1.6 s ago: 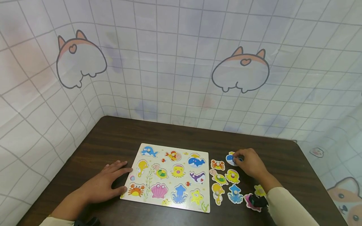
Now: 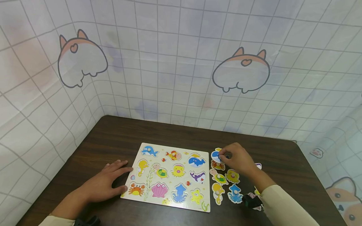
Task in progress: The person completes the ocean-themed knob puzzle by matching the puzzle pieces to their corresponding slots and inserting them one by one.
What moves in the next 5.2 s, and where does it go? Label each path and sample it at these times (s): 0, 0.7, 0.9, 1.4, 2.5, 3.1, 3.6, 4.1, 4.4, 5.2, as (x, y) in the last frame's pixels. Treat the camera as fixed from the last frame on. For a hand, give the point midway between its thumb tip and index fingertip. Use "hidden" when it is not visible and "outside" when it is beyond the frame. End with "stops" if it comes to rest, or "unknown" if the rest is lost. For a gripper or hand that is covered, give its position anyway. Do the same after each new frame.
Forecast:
blue whale puzzle piece: (218, 156) (205, 157) (202, 158) (196, 159) stops
right hand: (218, 155) (206, 157) (203, 157) (198, 158) (193, 159) (194, 160) (197, 160) (204, 161) (208, 163) (214, 176)

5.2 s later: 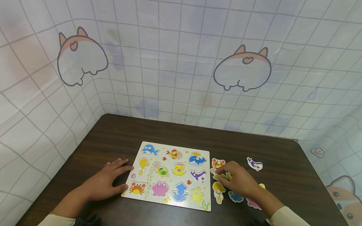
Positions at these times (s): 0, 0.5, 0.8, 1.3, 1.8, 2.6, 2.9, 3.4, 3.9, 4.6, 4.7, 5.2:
yellow seahorse puzzle piece: (218, 191) (218, 191) (218, 191) (217, 192) (216, 187) (200, 174) (194, 172) (185, 169) (176, 167) (166, 166) (165, 166) (158, 166)
right hand: (215, 175) (216, 184) (215, 187) (215, 189) (215, 185) (199, 172) (193, 169) (184, 166) (176, 164) (166, 163) (165, 163) (158, 162)

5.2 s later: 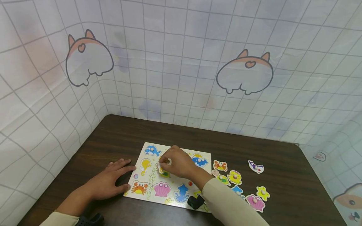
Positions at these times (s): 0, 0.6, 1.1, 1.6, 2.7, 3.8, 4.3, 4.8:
yellow seahorse puzzle piece: (161, 166) (156, 166) (150, 166) (146, 167) (143, 168) (144, 167) stops
right hand: (161, 162) (156, 163) (151, 163) (147, 163) (143, 164) (147, 166) (160, 167) (173, 167)

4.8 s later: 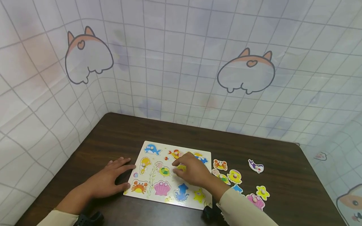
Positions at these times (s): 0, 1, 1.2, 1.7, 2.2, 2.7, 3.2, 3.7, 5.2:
green turtle puzzle piece: (222, 176) (222, 176) (222, 176) (222, 176) (222, 176) (222, 176) (220, 176) (219, 173) (196, 165)
right hand: (173, 166) (195, 168) (200, 168) (210, 169) (215, 172) (217, 174) (217, 175) (218, 174) (195, 165)

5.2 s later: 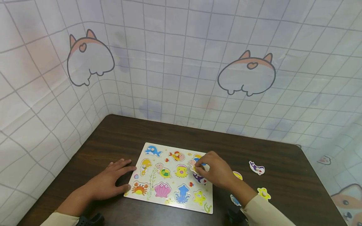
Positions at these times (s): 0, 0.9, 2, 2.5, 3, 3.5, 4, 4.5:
green turtle puzzle piece: (196, 167) (183, 168) (168, 170) (163, 170) stops
right hand: (195, 167) (183, 167) (169, 167) (165, 168) (163, 169) (163, 169) (162, 169) (168, 171)

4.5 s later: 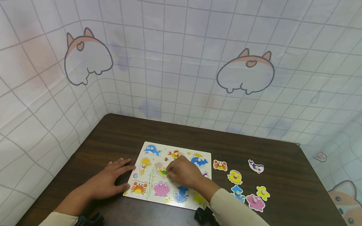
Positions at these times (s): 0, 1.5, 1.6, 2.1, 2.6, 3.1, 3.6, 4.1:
right hand: (168, 170) (204, 171) (206, 172) (215, 172) (222, 173) (228, 173) (231, 173) (231, 173)

